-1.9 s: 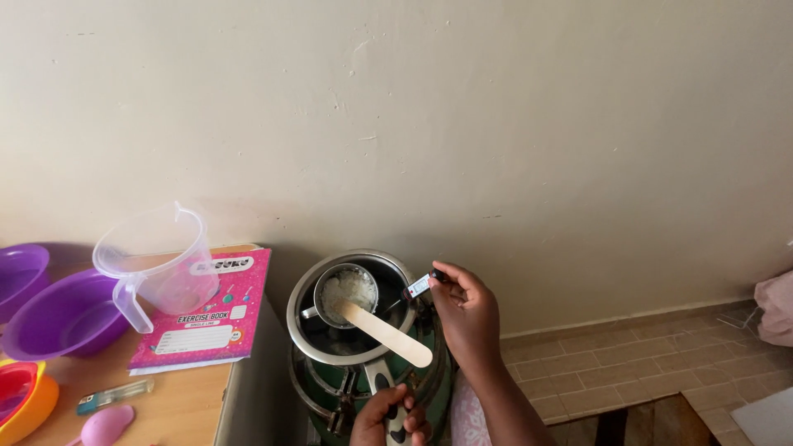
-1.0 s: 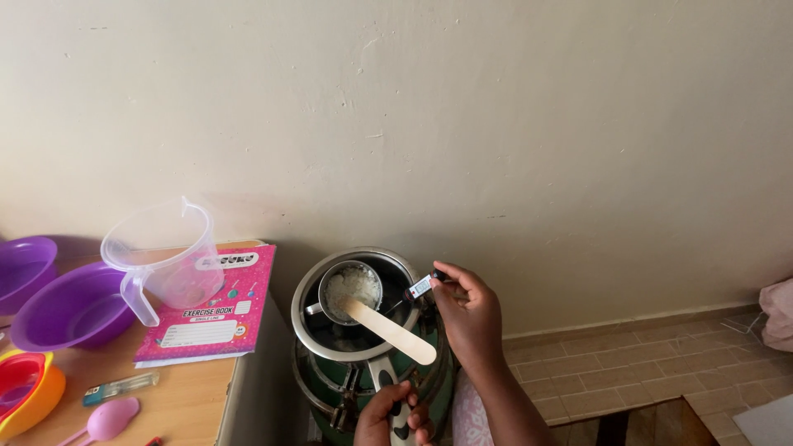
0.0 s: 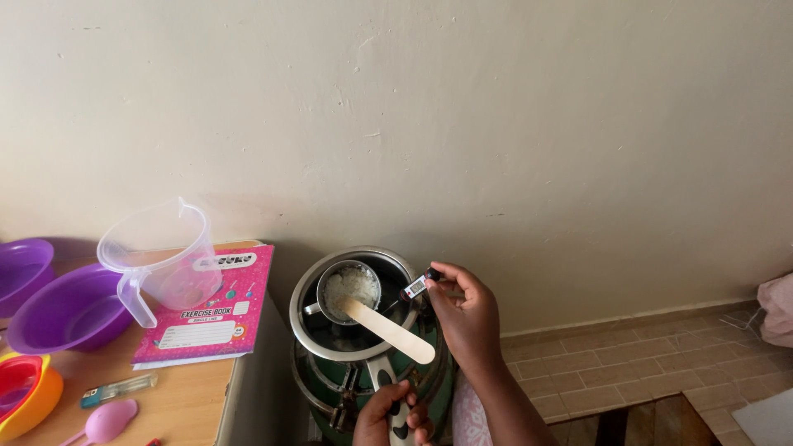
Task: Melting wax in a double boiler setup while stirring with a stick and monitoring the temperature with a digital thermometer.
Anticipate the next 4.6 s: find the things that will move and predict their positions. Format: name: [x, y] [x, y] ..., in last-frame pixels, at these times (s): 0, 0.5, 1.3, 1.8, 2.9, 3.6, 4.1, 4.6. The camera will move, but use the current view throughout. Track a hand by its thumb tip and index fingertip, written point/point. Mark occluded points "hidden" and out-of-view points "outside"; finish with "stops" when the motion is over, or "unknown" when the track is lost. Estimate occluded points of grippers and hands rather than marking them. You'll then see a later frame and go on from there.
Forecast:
digital probe thermometer: [413, 290] [414, 289] [417, 288] [453, 269] [418, 297] [415, 299] [449, 274] [451, 276]
right hand: [429, 282]/[431, 267] [429, 282]/[431, 267] [433, 281]/[435, 266] [479, 267]/[488, 246] [463, 295]/[463, 273] [458, 295]/[458, 274] [478, 275]/[487, 253] [480, 277]/[489, 256]

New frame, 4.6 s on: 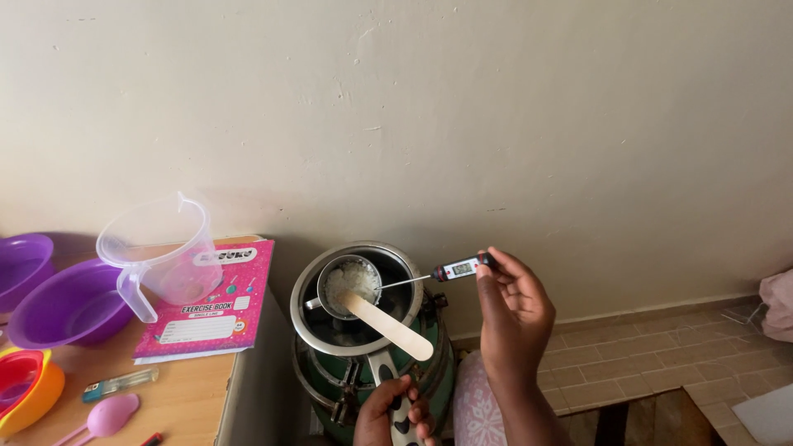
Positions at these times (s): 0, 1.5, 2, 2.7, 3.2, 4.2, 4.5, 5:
digital probe thermometer: [452, 270] [412, 283] [407, 289] [405, 293] [405, 293] [489, 268] [369, 336] [296, 327]
left hand: [406, 377]/[412, 393] [408, 378]/[412, 395] [408, 377]/[413, 395] [408, 377]/[413, 395] [408, 377]/[413, 396] [296, 355]/[295, 372] [380, 379]/[366, 310] [315, 336]/[299, 301]
right hand: [482, 271]/[492, 250] [431, 273]/[430, 259] [427, 281]/[426, 269] [424, 286]/[425, 272] [425, 285]/[425, 274] [516, 281]/[531, 260] [400, 375]/[379, 353] [380, 352]/[360, 322]

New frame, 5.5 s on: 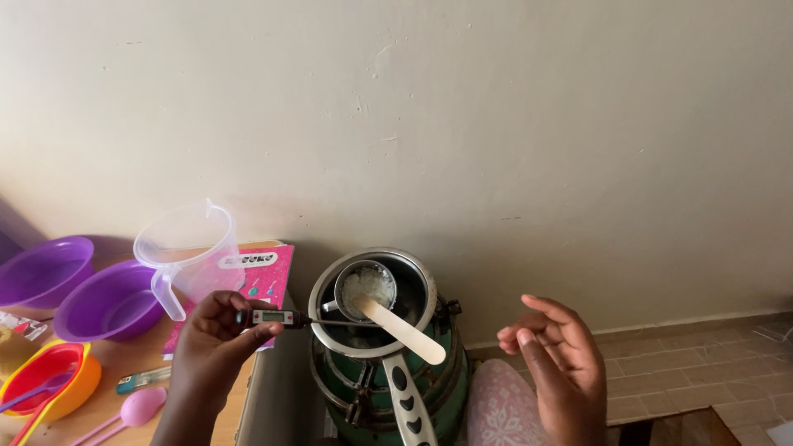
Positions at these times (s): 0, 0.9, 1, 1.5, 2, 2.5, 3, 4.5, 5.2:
digital probe thermometer: [283, 318] [314, 335] [315, 334] [287, 326] [274, 315] [276, 316] [273, 316] [401, 344] [414, 339]
left hand: [275, 329]/[245, 312] [310, 345]/[295, 311] [311, 345]/[298, 321] [283, 339]/[262, 312] [264, 327]/[240, 297] [269, 324]/[251, 288] [264, 325]/[241, 289] [415, 371]/[378, 382] [411, 362]/[411, 321]
right hand: [526, 335]/[526, 300] [450, 391]/[437, 370] [447, 395]/[435, 372] [444, 397]/[432, 377] [448, 399]/[436, 380] [452, 399]/[438, 380] [452, 399]/[438, 380] [425, 354]/[397, 341] [437, 348]/[411, 331]

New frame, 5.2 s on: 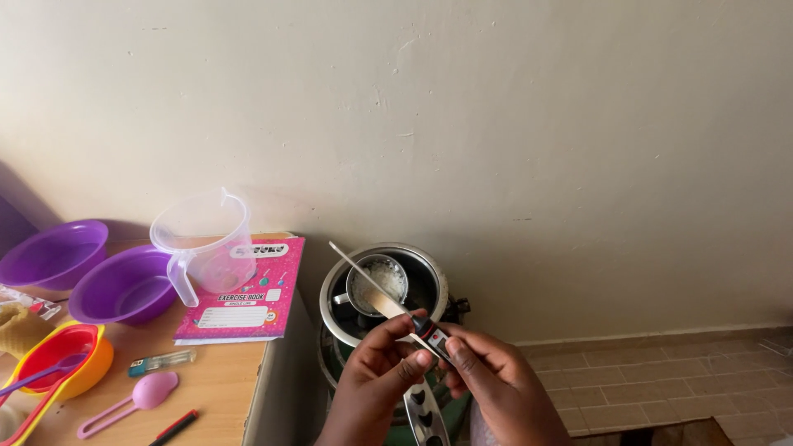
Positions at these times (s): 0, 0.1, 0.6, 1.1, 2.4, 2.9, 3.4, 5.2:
digital probe thermometer: [429, 333] [430, 338] [426, 340] [430, 339] [466, 281] [441, 295] [437, 302] [443, 296]
left hand: [425, 356]/[425, 316] [425, 357]/[416, 331] [418, 356]/[409, 326] [427, 363]/[412, 321] [311, 317]/[323, 339] [296, 311]/[309, 322] [291, 316]/[306, 326] [422, 386]/[418, 360]
right hand: [452, 343]/[425, 325] [454, 345]/[428, 328] [465, 347]/[451, 316] [471, 343]/[464, 315] [493, 279]/[493, 253] [464, 292]/[463, 268] [459, 300]/[457, 277] [463, 297]/[464, 275]

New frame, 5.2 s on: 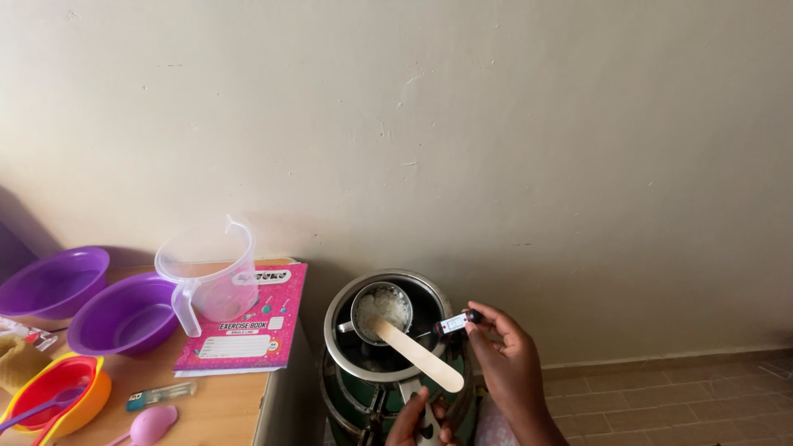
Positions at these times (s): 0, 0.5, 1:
left hand: [428, 418]/[423, 391] [432, 400]/[445, 422] [431, 398]/[442, 425]
right hand: [469, 327]/[469, 304] [462, 336]/[462, 318] [455, 317]/[454, 300]

